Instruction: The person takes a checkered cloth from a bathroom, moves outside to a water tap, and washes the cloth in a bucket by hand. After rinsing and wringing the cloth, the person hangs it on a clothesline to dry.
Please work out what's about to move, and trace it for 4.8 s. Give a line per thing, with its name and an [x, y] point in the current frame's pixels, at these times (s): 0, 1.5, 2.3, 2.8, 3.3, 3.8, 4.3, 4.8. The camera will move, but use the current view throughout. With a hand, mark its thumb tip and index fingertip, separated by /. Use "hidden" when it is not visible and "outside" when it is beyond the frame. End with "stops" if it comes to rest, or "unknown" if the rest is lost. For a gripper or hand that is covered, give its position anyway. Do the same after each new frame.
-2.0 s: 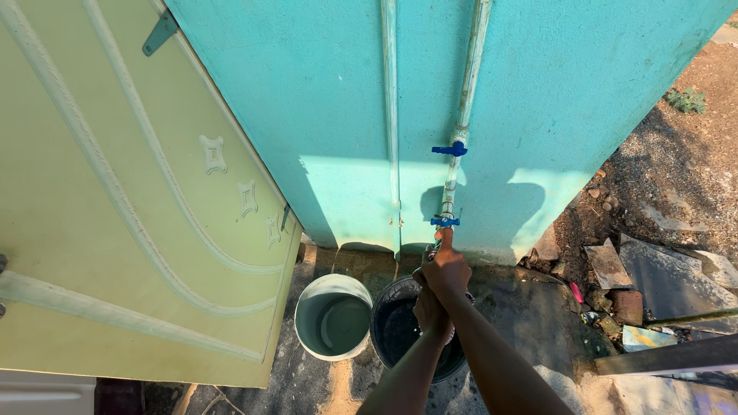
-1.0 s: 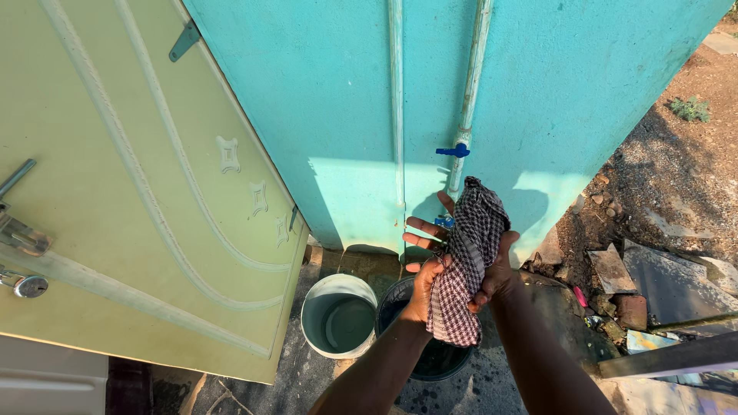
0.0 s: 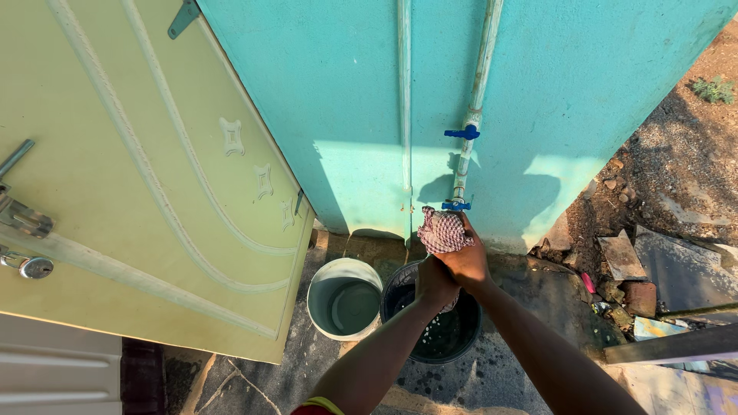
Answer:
checkered cloth: [444, 240] [501, 174] [452, 208] [455, 207] [455, 194] [489, 200] [443, 199] [438, 209]
left hand: [461, 274]/[451, 271] [448, 219]/[497, 219] [470, 247]/[456, 237] [464, 260]/[443, 246] [458, 222]/[474, 235] [483, 265]/[489, 271] [483, 258]/[440, 234] [470, 259]/[430, 239]
right hand: [429, 241]/[439, 216] [499, 180]/[481, 115] [436, 228]/[440, 215] [439, 226]/[465, 205] [494, 176]/[462, 189] [473, 224]/[463, 207] [436, 222]/[446, 203] [432, 229]/[462, 198]

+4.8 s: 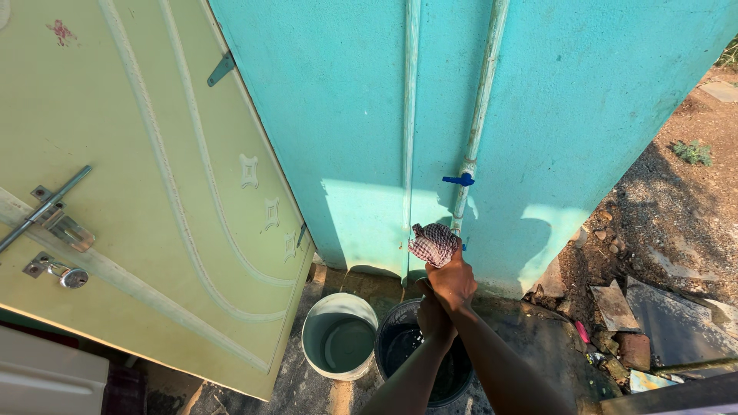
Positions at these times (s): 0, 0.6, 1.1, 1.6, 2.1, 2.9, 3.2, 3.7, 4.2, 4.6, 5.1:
checkered cloth: [435, 247] [430, 275] [491, 310] [459, 320] [457, 351] [444, 285] [440, 263] [449, 240] [559, 351] outside hidden
left hand: [463, 296]/[427, 275] [429, 259]/[439, 257] [478, 299]/[512, 308] [484, 314]/[477, 305] [471, 311]/[452, 297] [459, 284]/[431, 269] [435, 253]/[429, 248] [446, 208]/[447, 205] [589, 282]/[598, 275] outside unknown
right hand: [428, 265]/[456, 237] [445, 236]/[451, 238] [521, 247]/[489, 238] [441, 262]/[438, 264] [426, 278]/[428, 269] [437, 268]/[453, 238] [453, 255]/[455, 224] [485, 230]/[491, 205] [623, 346]/[657, 337] outside unknown

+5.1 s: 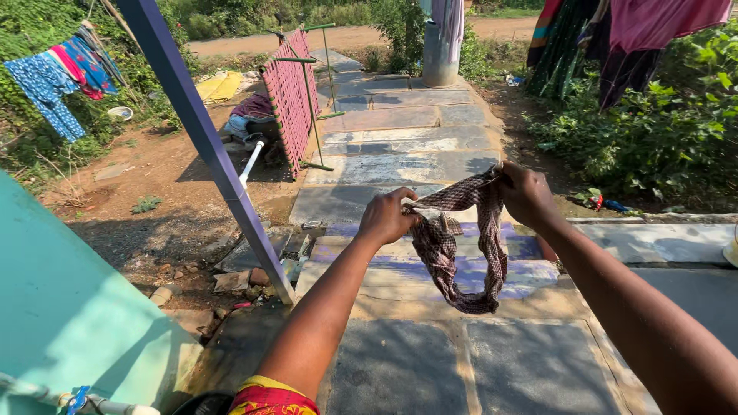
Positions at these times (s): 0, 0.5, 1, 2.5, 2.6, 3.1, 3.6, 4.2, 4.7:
checkered cloth: [459, 254] [554, 314] [574, 258] [603, 324] [608, 301] [603, 295] [663, 262] outside outside
left hand: [420, 217]/[416, 205] [521, 230]/[520, 217] [588, 226]/[602, 242] [545, 234]/[524, 222] [566, 194]/[545, 193] [564, 195]/[554, 202] [737, 233]/outside [695, 192]/[689, 199] [736, 69]/outside
right hand: [500, 181]/[496, 171] [670, 123]/[677, 119] [713, 122]/[731, 134] outside outside outside [726, 241]/[734, 201] outside outside

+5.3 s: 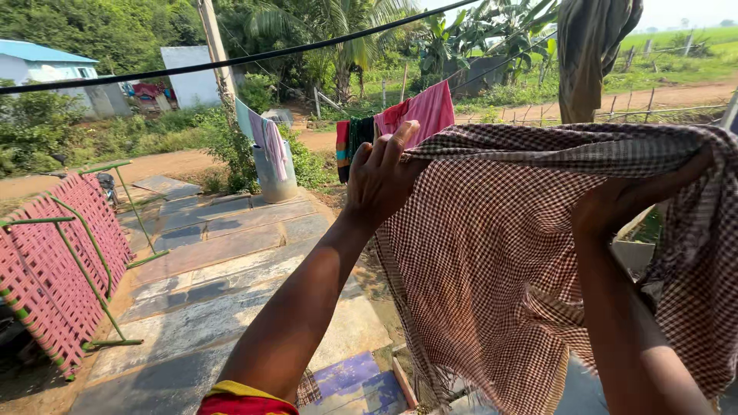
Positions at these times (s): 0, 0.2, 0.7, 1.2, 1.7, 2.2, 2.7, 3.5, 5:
checkered cloth: [513, 254] [490, 202] [419, 158] [404, 160] [399, 163] [433, 114] [430, 142] [396, 162] [436, 128]
left hand: [416, 156]/[426, 148] [395, 107]/[399, 107] [296, 80]/[285, 58] [301, 52]/[289, 74] [291, 54]/[289, 73] [305, 60]/[283, 70] [284, 56]/[281, 69] [260, 99]/[254, 75] [516, 21]/outside
right hand: [607, 165]/[652, 142] [538, 68]/[560, 35] [394, 33]/[401, 18] [413, 37]/[412, 38] [455, 32]/[472, 15] outside [504, 5]/outside [501, 35]/[500, 25] outside

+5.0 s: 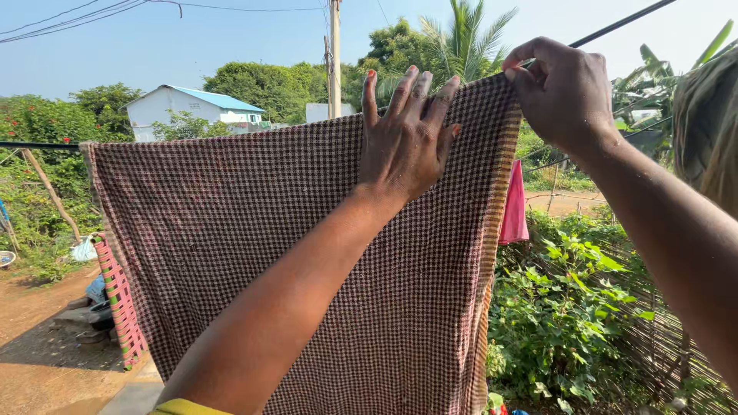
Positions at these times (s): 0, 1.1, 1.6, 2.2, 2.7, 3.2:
checkered cloth: [317, 254] [450, 195] [513, 188] [549, 174] [610, 217] [551, 325]
left hand: [454, 122]/[451, 79] [620, 93]/[638, 38] [662, 53]/outside [711, 32]/outside [689, 94]/[713, 40] [340, 221]/[328, 148]
right hand: [510, 70]/[513, 62] [682, 6]/[674, 15] outside outside [702, 11]/[712, 0] [373, 151]/[386, 68]

